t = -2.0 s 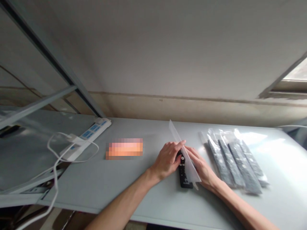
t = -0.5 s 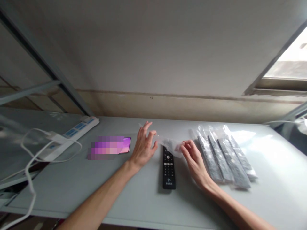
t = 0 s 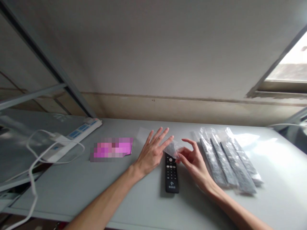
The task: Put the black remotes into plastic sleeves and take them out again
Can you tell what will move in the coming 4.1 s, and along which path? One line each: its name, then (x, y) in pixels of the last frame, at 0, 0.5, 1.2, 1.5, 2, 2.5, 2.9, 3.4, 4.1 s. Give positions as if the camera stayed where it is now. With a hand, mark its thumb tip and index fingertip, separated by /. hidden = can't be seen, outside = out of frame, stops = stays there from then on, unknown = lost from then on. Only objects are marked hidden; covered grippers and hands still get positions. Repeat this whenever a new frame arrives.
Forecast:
clear plastic sleeve: (162, 143) (163, 144) (158, 145) (157, 145) (157, 144) (155, 144) (151, 143) (153, 143) (161, 142)
left hand: (158, 147)/(173, 137) (157, 148)/(171, 139) (167, 149)/(172, 144) (167, 149)/(171, 147) (168, 150)/(168, 151) (169, 150)/(173, 146) (170, 151)/(167, 154) (173, 154)/(171, 155) (160, 147)/(173, 138)
right hand: (178, 154)/(182, 142) (179, 151)/(183, 142) (176, 155)/(174, 159) (174, 157)/(171, 158) (172, 162)/(165, 153) (174, 160)/(168, 150) (176, 159)/(169, 151) (175, 159)/(171, 157) (185, 156)/(181, 157)

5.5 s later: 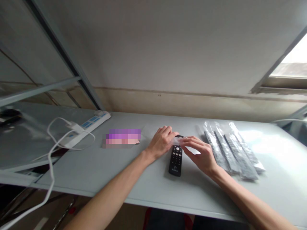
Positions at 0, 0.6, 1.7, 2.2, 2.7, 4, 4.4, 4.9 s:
left hand: (172, 139)/(178, 134) (172, 140)/(183, 129) (165, 139)/(179, 130) (173, 141)/(178, 134) (179, 146)/(179, 139) (179, 142)/(182, 139) (175, 141)/(181, 139) (177, 144)/(180, 141)
right hand: (183, 146)/(178, 148) (181, 155)/(171, 150) (183, 149)/(178, 146) (179, 154)/(171, 146) (183, 150)/(172, 141) (185, 147)/(178, 147) (182, 152)/(173, 149) (179, 156)/(169, 149)

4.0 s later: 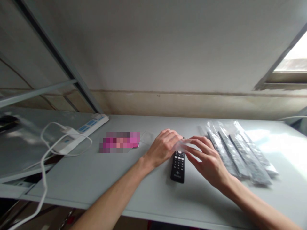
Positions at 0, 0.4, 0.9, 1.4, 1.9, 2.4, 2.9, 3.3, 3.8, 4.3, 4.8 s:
black remote control: (179, 160) (179, 160) (179, 160) (179, 160) (179, 160) (186, 156) (186, 145) (201, 138) (197, 138) (177, 146) (177, 140)
clear plastic sleeve: (167, 141) (166, 142) (164, 144) (166, 144) (162, 136) (157, 138) (156, 137) (156, 137) (160, 139) (166, 144) (175, 141)
left hand: (180, 144)/(184, 142) (177, 144)/(183, 141) (179, 146)/(182, 144) (176, 148)/(179, 147) (162, 131)/(167, 130) (158, 137)/(169, 133) (163, 136)/(165, 132) (164, 133)/(165, 134) (169, 138)/(171, 135) (178, 148)/(181, 142) (172, 145)/(173, 141)
right hand: (187, 150)/(180, 150) (184, 156)/(174, 152) (181, 160)/(170, 153) (180, 164)/(169, 152) (191, 150)/(181, 144) (182, 156)/(177, 149) (186, 147)/(186, 142) (216, 125)/(215, 133) (210, 128)/(209, 134) (188, 141)/(193, 138) (200, 133)/(201, 136)

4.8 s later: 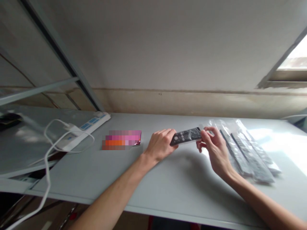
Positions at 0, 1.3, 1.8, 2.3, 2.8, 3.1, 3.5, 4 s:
black remote control: (179, 137) (191, 145) (208, 144) stops
clear plastic sleeve: (177, 138) (190, 141) (207, 141) stops
left hand: (173, 143)/(175, 139) (186, 150)/(188, 136) (177, 141)/(181, 139) (174, 139)/(180, 143) (169, 143)/(170, 146) (169, 142)/(171, 147) (166, 145)/(167, 148) (168, 149)/(169, 150)
right hand: (202, 131)/(203, 134) (185, 143)/(181, 136) (200, 143)/(192, 140) (188, 155)/(190, 163) (195, 156)/(198, 157) (193, 156)/(189, 156) (195, 158)/(190, 157) (189, 161)/(186, 162)

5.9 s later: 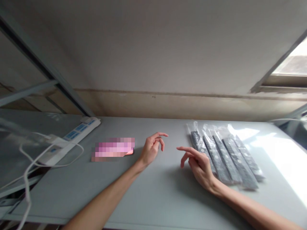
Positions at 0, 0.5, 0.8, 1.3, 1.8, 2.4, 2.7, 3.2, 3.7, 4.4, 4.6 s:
black remote control: (201, 148) (201, 148) (201, 148) (201, 148) (201, 148) (201, 148) (201, 148) (201, 148) (201, 148) (198, 146) (182, 147)
clear plastic sleeve: (201, 146) (201, 146) (201, 146) (201, 146) (201, 146) (201, 146) (201, 146) (201, 146) (201, 146) (197, 144) (180, 144)
left hand: (160, 143)/(169, 137) (161, 146)/(164, 141) (159, 149)/(163, 143) (158, 156)/(161, 153) (159, 156)/(162, 151) (158, 156)/(164, 156) (159, 158)/(165, 154) (160, 156)/(167, 156) (160, 158)/(168, 156) (162, 156)/(169, 154) (162, 148)/(165, 139)
right hand: (189, 157)/(176, 152) (189, 159)/(183, 159) (189, 161)/(177, 148) (192, 163)/(185, 164) (195, 169)/(186, 165) (194, 171)/(185, 168) (192, 171)/(182, 167) (191, 170)/(182, 166) (194, 149)/(184, 140) (192, 148)/(183, 136) (188, 156)/(176, 138)

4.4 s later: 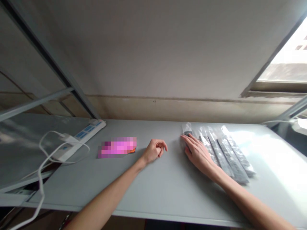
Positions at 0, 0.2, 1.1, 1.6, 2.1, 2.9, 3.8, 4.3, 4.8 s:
black remote control: (194, 146) (179, 146) (170, 141) (181, 130) (163, 134) (157, 150) (155, 151) (153, 153) (153, 153)
clear plastic sleeve: (193, 143) (178, 143) (166, 139) (178, 132) (181, 134) (184, 136) (179, 135) (172, 134) (172, 134)
left hand: (161, 153)/(167, 152) (161, 146)/(163, 138) (156, 132)/(158, 130) (157, 132)/(162, 134) (161, 135)/(161, 137) (167, 143)/(160, 131) (160, 141)/(160, 129) (158, 140)/(160, 130) (160, 145)/(163, 136)
right hand: (189, 147)/(180, 137) (184, 154)/(173, 137) (182, 141)/(180, 148) (196, 114)/(191, 123) unknown

